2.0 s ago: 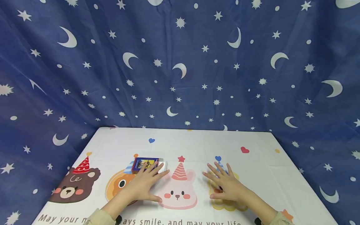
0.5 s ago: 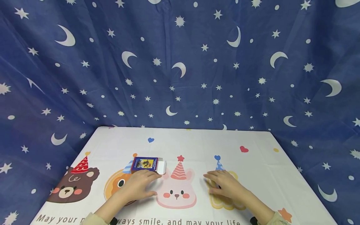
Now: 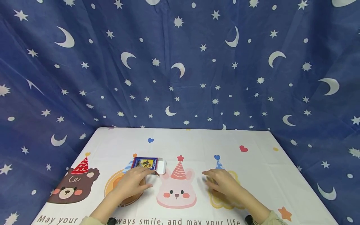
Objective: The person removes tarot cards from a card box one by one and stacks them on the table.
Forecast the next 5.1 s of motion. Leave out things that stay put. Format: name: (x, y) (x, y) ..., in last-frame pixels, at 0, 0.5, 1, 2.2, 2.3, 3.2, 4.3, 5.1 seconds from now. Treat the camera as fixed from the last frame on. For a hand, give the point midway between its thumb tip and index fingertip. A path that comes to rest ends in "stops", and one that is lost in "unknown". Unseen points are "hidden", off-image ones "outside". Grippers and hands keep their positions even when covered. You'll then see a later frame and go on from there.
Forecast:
left hand: (153, 178) (145, 169) (145, 165) (148, 166) (147, 166) (146, 165) (151, 165) (152, 163)
right hand: (203, 178) (199, 175) (191, 173) (184, 178) (184, 179) (180, 173) (176, 165) (171, 162)

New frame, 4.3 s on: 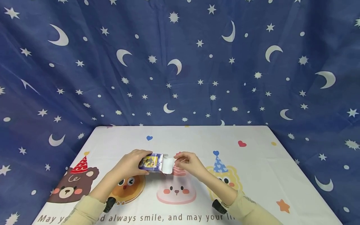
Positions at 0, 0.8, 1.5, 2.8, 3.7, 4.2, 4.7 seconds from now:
yellow tarot card with red figure: hidden hidden hidden (166, 162) (165, 160) (168, 159) (173, 160)
right hand: (175, 162) (169, 159) (166, 157) (167, 162) (173, 160) (177, 158) (183, 152)

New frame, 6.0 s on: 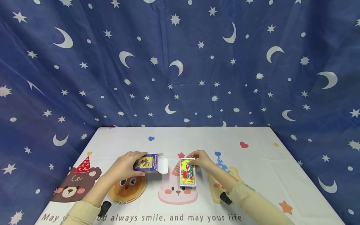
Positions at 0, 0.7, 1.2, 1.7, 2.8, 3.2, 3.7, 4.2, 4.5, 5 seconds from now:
blue tarot card box: (145, 162) (144, 163) (145, 164) (145, 165) (149, 167) (150, 165) (151, 162) (153, 160) stops
left hand: (145, 163) (145, 164) (145, 165) (146, 165) (149, 167) (151, 166) (151, 163) (155, 161) stops
right hand: (187, 161) (187, 161) (188, 163) (188, 163) (181, 151) (176, 154) (171, 157) (167, 160) stops

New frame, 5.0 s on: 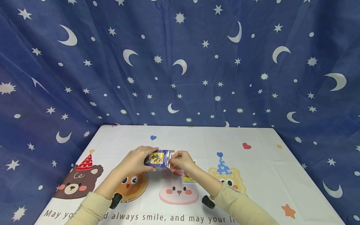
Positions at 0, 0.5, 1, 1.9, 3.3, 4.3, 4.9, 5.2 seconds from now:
blue tarot card box: (156, 158) (154, 159) (151, 158) (147, 158) stops
pale blue tarot card with red-robed figure: (170, 159) (169, 159) (170, 158) (176, 157) (190, 169) stops
left hand: (156, 159) (155, 160) (152, 160) (148, 159) stops
right hand: (169, 160) (171, 161) (176, 159) (188, 156) (193, 159) (192, 161) stops

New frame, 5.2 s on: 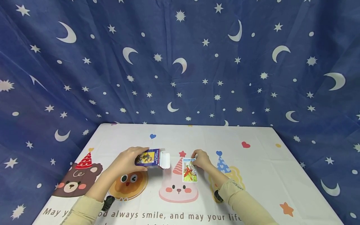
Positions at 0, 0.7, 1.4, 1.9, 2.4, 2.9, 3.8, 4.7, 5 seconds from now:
blue tarot card box: (147, 157) (147, 157) (147, 157) (154, 157) (155, 157) (157, 157) stops
left hand: (147, 159) (147, 159) (148, 158) (155, 158) (156, 159) (158, 158) stops
right hand: (192, 161) (192, 161) (194, 156) (191, 151) (183, 155) (178, 155) (172, 157) (172, 161) (173, 161)

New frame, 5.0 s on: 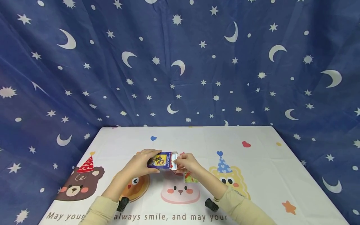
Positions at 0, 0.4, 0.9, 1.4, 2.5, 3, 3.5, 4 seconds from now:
blue tarot card box: (159, 160) (156, 161) (153, 160) hidden (149, 160) (149, 160) hidden hidden
white tarot card with red horse and rider: (174, 161) (173, 161) (172, 159) (174, 157) (187, 163) (189, 166) (193, 169) (192, 170)
right hand: (174, 162) (176, 162) (179, 157) (183, 157) (191, 151) (192, 154) (195, 157) (194, 159)

